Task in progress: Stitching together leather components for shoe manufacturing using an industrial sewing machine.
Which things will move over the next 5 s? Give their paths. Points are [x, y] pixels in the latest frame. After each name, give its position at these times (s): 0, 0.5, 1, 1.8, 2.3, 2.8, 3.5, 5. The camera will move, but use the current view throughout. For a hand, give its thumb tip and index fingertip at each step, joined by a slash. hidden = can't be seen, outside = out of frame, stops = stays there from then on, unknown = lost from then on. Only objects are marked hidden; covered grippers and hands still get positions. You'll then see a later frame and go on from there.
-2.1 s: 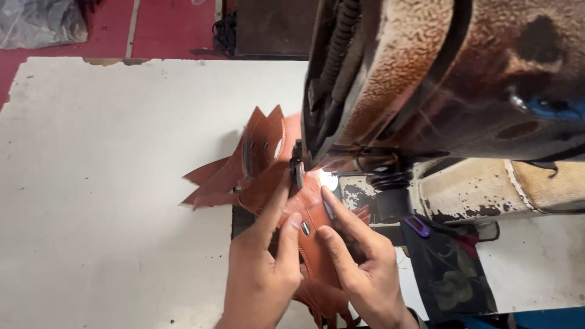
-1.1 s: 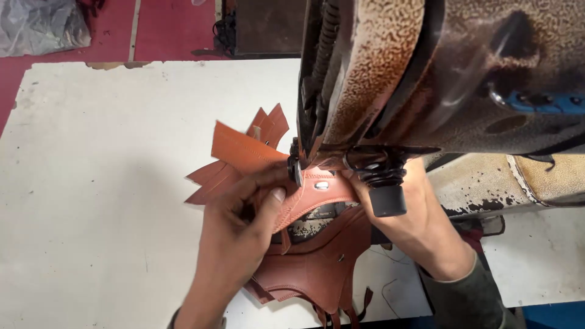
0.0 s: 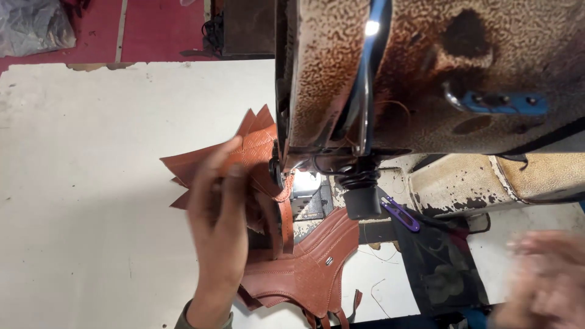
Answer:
brown leather shoe upper: [256, 163] [254, 151] [180, 168] [171, 193] stops
purple thread snips: [399, 213] [399, 213] [399, 213] [450, 240] outside [432, 261] [375, 211] [375, 211]
dark floral cloth: [441, 265] [441, 265] [441, 265] [441, 265] [441, 265] [441, 265] [525, 283] [487, 302]
left hand: [242, 170]/[244, 147] [265, 176]/[276, 155] [169, 182]/[180, 169] [183, 232]/[165, 215] [185, 235]/[169, 220] [181, 234]/[161, 213] [176, 231]/[155, 210] [183, 226]/[162, 205]

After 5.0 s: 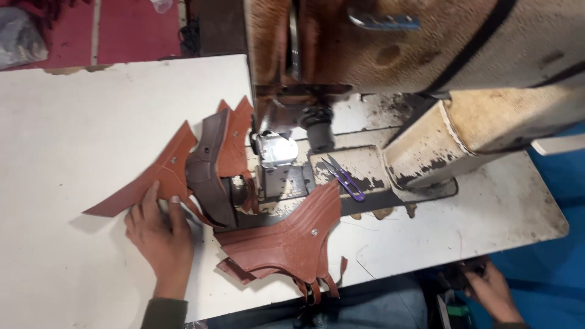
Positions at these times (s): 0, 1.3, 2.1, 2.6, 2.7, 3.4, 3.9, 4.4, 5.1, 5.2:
dark floral cloth: [462, 272] [441, 234] [458, 217] [467, 273] [466, 270] [479, 262] [463, 264] [447, 264] hidden hidden
left hand: [175, 199]/[156, 181] [177, 201]/[156, 182] [176, 203]/[157, 187] [181, 201]/[163, 185] [180, 204]/[164, 190] [179, 203]/[163, 187] [178, 203]/[161, 188] [180, 203]/[163, 186] [295, 262]/[270, 230] [305, 271]/[285, 242]
right hand: [466, 269]/[472, 258] [439, 235]/[445, 210] [456, 234]/[472, 219] [475, 283]/[473, 270] [467, 275]/[474, 262] [488, 263]/[477, 266] [461, 266]/[460, 271] [446, 262]/[450, 243] [437, 274]/[438, 266] [399, 256]/[401, 240]

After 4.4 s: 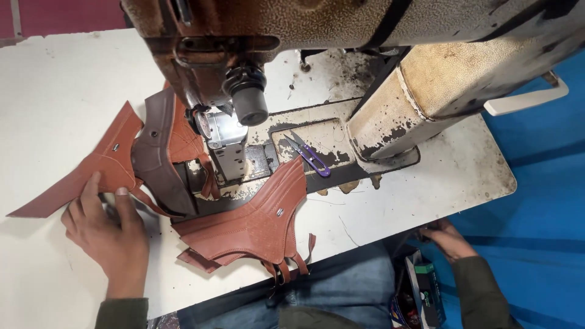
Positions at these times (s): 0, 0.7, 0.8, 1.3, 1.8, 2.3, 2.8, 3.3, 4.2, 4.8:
brown leather shoe upper: [260, 224] [260, 224] [260, 224] [255, 231] [187, 168] [190, 129] [195, 131] [187, 120] [168, 129] [207, 167]
purple thread snips: [310, 155] [310, 155] [310, 155] [355, 177] [353, 168] stops
left hand: [123, 196]/[100, 180] [255, 248]/[225, 217] [267, 256]/[243, 228] [254, 271]/[238, 233] [182, 175]/[150, 145] [179, 115]/[190, 103] [183, 119]/[196, 110] [187, 103]/[197, 102] [166, 136]/[179, 121] [163, 153]/[150, 122]
right hand: [421, 231]/[424, 212] [407, 245]/[408, 236] [367, 231]/[369, 214] [368, 193]/[366, 174] [235, 167]/[238, 131] [229, 168]/[250, 119] [225, 178]/[233, 154] [220, 169]/[214, 145] [259, 155]/[214, 120] [240, 192]/[237, 162]

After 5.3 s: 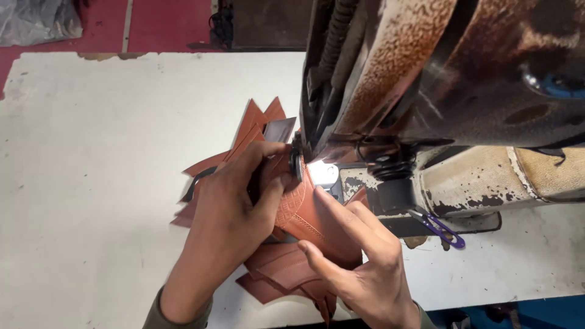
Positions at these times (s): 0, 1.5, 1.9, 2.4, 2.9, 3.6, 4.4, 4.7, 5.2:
brown leather shoe upper: [297, 203] [288, 204] [303, 187] [287, 198] [278, 204] [272, 173] [284, 129] [268, 131] [227, 179]
left hand: [280, 179]/[280, 152] [282, 199]/[279, 178] [273, 169]/[273, 147] [283, 149]/[291, 122] [276, 147]/[286, 130] [277, 191]/[286, 173] [294, 169]/[300, 150] [254, 176]/[264, 153] [231, 198]/[205, 170]
right hand: [307, 246]/[321, 186] [315, 220]/[319, 175] [314, 215]/[325, 170] [309, 221]/[323, 175] [309, 218]/[317, 172] [370, 235]/[370, 218] unknown

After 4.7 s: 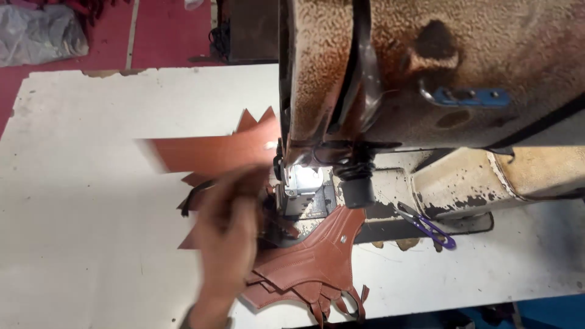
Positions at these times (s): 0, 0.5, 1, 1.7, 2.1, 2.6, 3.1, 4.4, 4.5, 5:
brown leather shoe upper: [239, 155] [210, 198] [185, 207] stops
brown leather shoe upper: [318, 258] [318, 258] [263, 263] [266, 182] [263, 182] [245, 205] [261, 227] [271, 205] [271, 209] [284, 221]
left hand: [237, 194]/[246, 172] [219, 214]/[194, 188] [276, 273]/[251, 241] [264, 173]/[273, 169] [259, 168]/[270, 167] [252, 205]/[264, 190] [258, 245]/[254, 212] [250, 204]/[259, 184] [253, 207]/[261, 186] [271, 224]/[263, 192]

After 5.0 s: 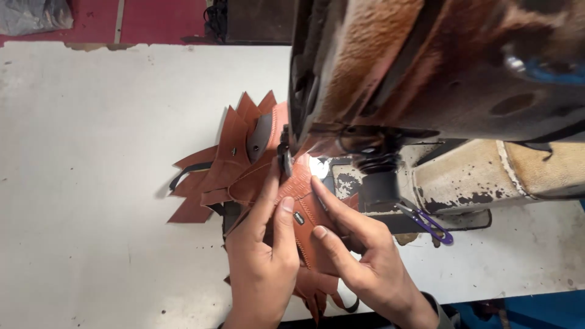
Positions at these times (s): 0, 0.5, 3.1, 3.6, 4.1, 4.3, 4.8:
brown leather shoe upper: [294, 199] [296, 187] [262, 152] [156, 143] [157, 164] stops
brown leather shoe upper: [315, 281] [315, 281] [315, 281] [315, 281] [316, 256] [282, 263] [248, 170]
left hand: [287, 199]/[279, 164] [274, 172]/[278, 139] [274, 204]/[271, 179] [168, 149]/[170, 173] [309, 275]/[299, 260] [295, 277]/[275, 262] [269, 135]/[264, 103]
right hand: [320, 235]/[319, 180] [306, 218]/[318, 167] unknown

